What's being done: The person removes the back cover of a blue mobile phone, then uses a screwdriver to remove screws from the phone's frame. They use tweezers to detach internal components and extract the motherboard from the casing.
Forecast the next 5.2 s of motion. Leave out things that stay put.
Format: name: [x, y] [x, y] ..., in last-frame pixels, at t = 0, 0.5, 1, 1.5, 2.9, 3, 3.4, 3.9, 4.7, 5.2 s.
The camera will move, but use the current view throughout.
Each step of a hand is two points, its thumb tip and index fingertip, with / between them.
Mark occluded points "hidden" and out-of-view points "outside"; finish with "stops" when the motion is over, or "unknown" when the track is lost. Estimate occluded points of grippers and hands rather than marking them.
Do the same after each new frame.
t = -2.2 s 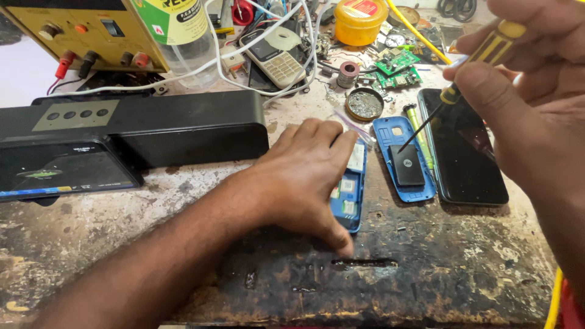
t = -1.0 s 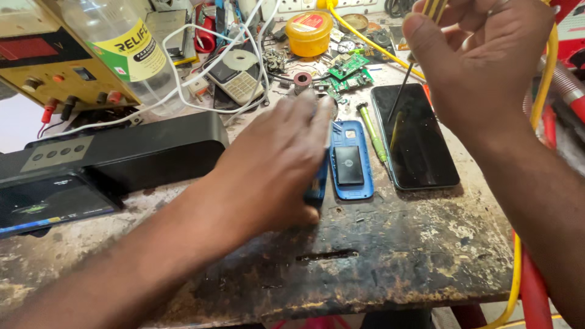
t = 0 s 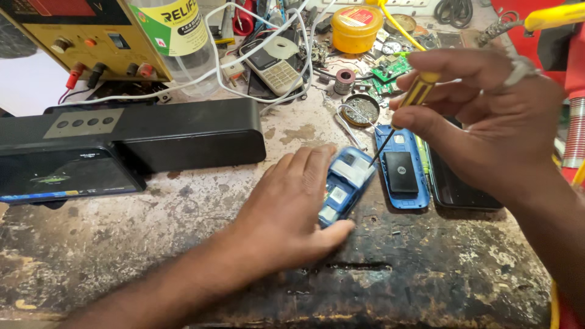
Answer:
blue keypad mobile phone: [341, 187] [334, 227] [351, 219] [355, 213] [354, 196] [353, 196] [357, 197] stops
yellow-handled screwdriver: [404, 111] [389, 136] [389, 140] [389, 139] [378, 140] [367, 132] [374, 124] [385, 135] [389, 144] [381, 140]
left hand: [347, 227]/[328, 144] [318, 250]/[341, 131] [343, 247]/[355, 119] [344, 240]/[354, 116] [347, 219]/[366, 135] [347, 219]/[365, 136] [349, 222]/[366, 149] [354, 217]/[368, 153] [357, 178]/[357, 169] [338, 179]/[353, 168]
right hand: [405, 114]/[418, 66] [395, 140]/[409, 85] [395, 143]/[407, 93] [399, 145]/[411, 95] [390, 125]/[390, 105] [394, 117]/[383, 108] [407, 111]/[396, 89] [416, 116]/[403, 99] [403, 137]/[389, 113] [399, 138]/[395, 103]

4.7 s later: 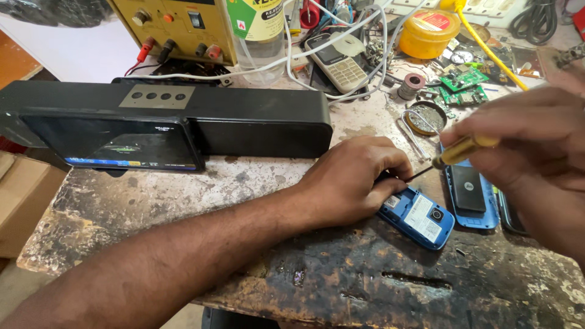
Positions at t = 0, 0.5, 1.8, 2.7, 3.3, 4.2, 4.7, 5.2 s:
blue keypad mobile phone: [405, 209] [402, 210] [405, 211] [400, 209] [435, 149] [361, 208] [375, 207] [380, 205]
yellow-handled screwdriver: [451, 157] [448, 152] [449, 145] [534, 90] outside [451, 136] [454, 141] [452, 143]
left hand: [402, 188]/[402, 179] [381, 187]/[399, 177] [391, 212]/[417, 156] [388, 232]/[406, 161] [443, 121]/[420, 148] [345, 234]/[339, 193] [395, 243]/[398, 177] [396, 237]/[401, 171]
right hand: [468, 152]/[455, 125] [468, 153]/[473, 115] [452, 157]/[474, 99] [560, 91]/outside outside [453, 133]/[469, 77] [453, 150]/[473, 94] [457, 152]/[480, 101]

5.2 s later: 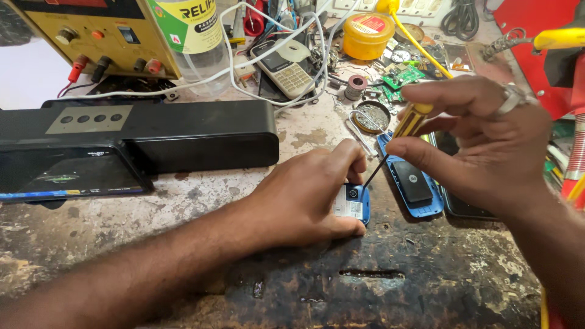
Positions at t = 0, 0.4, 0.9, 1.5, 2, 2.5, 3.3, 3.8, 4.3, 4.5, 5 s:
blue keypad mobile phone: [342, 203] [338, 202] [342, 202] [342, 203] [341, 203] [341, 203] [375, 191] [388, 159] [328, 178] [343, 181] [344, 182]
yellow-handled screwdriver: [398, 139] [396, 156] [396, 147] [391, 139] [395, 148] [396, 152] [469, 77] [485, 52] [411, 122] [403, 138] [401, 161]
left hand: [360, 231]/[358, 168] [358, 233]/[357, 173] [361, 233]/[363, 173] [359, 233]/[360, 163] [357, 233]/[358, 165] [355, 235]/[356, 174] [370, 208]/[363, 180] [384, 142]/[380, 138] [338, 203]/[342, 191] [356, 210]/[351, 183] [358, 210]/[349, 185]
right hand: [403, 147]/[417, 98] [407, 149]/[426, 114] [430, 132]/[416, 116] [414, 126]/[406, 100] [426, 135]/[418, 108] [411, 137]/[409, 113] [520, 54]/[506, 50] [534, 31]/[531, 41] [417, 105]/[432, 66] [409, 125]/[421, 89] [401, 177]/[427, 131]

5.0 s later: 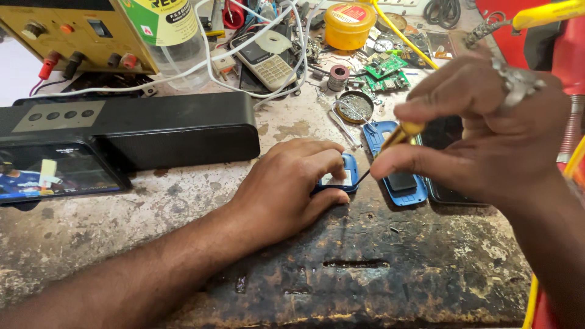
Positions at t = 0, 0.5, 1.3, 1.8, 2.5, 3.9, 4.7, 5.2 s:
blue keypad mobile phone: [331, 175] [329, 174] [326, 174] [326, 174] [327, 176] [347, 149] [333, 147] [337, 137]
yellow-handled screwdriver: [385, 150] [380, 150] [378, 142] [374, 148] [385, 161] [465, 52] [431, 98] [426, 100]
left hand: [346, 202]/[336, 178] [344, 200]/[336, 176] [344, 200]/[345, 176] [345, 202]/[352, 176] [342, 202]/[351, 177] [363, 117]/[350, 121] [335, 125]/[339, 102] [342, 117]/[323, 88]
right hand: [386, 166]/[410, 119] [387, 126]/[383, 101] [396, 127]/[379, 104] [401, 148]/[383, 118] [400, 156]/[394, 120] [470, 46]/[503, 14] [409, 98]/[423, 83] [383, 155]/[380, 141]

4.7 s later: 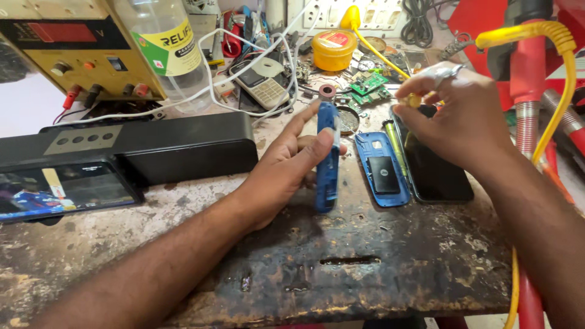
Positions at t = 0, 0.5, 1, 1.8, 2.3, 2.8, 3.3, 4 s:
blue keypad mobile phone: [327, 157] [331, 148] [327, 143] [324, 143] [327, 142] [337, 135] [342, 140] [353, 148]
yellow-handled screwdriver: [412, 108] [404, 112] [391, 118] stops
left hand: [327, 136]/[331, 116] [333, 129]/[316, 104] [337, 136]/[299, 105] [337, 138]/[314, 107] [346, 149]/[305, 95] [346, 187]/[307, 96] [348, 189]/[320, 100] [350, 188]/[337, 106]
right hand: [395, 109]/[406, 96] [374, 162]/[370, 150] [366, 181]/[353, 156] [363, 179]/[350, 166] [359, 176]/[352, 163] [357, 180]/[347, 124] [359, 182]/[352, 102] [364, 166]/[356, 83]

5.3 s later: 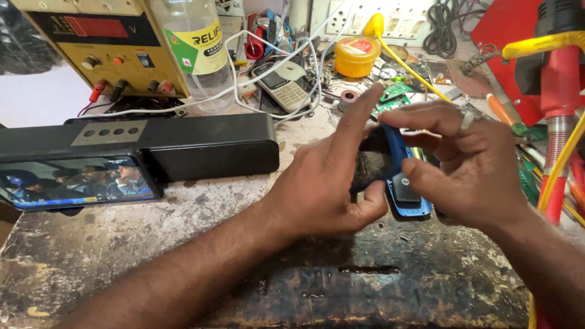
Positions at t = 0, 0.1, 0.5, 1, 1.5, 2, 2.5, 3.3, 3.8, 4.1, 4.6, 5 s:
blue keypad mobile phone: [378, 157] [384, 160] [388, 161] [372, 163] [385, 158] [394, 156] [398, 149] [399, 142] [404, 146] [406, 147] stops
left hand: [378, 185]/[371, 84] [377, 193]/[379, 91] [381, 195]/[384, 98] [385, 170]/[366, 90] [384, 190]/[392, 100] [388, 190]/[391, 109] [390, 184]/[391, 108] [392, 175]/[387, 107] [397, 178]/[396, 112] [398, 180]/[397, 112] [400, 176]/[404, 116] [402, 170]/[408, 115]
right hand: [407, 165]/[392, 124] [411, 159]/[398, 123] [418, 172]/[399, 139] [388, 184]/[377, 147] [415, 168]/[400, 131] [413, 165]/[402, 133] [413, 168]/[402, 126] [414, 164]/[401, 120] [418, 163]/[404, 125] [419, 163]/[409, 128] [419, 161]/[408, 128] [418, 153]/[409, 132]

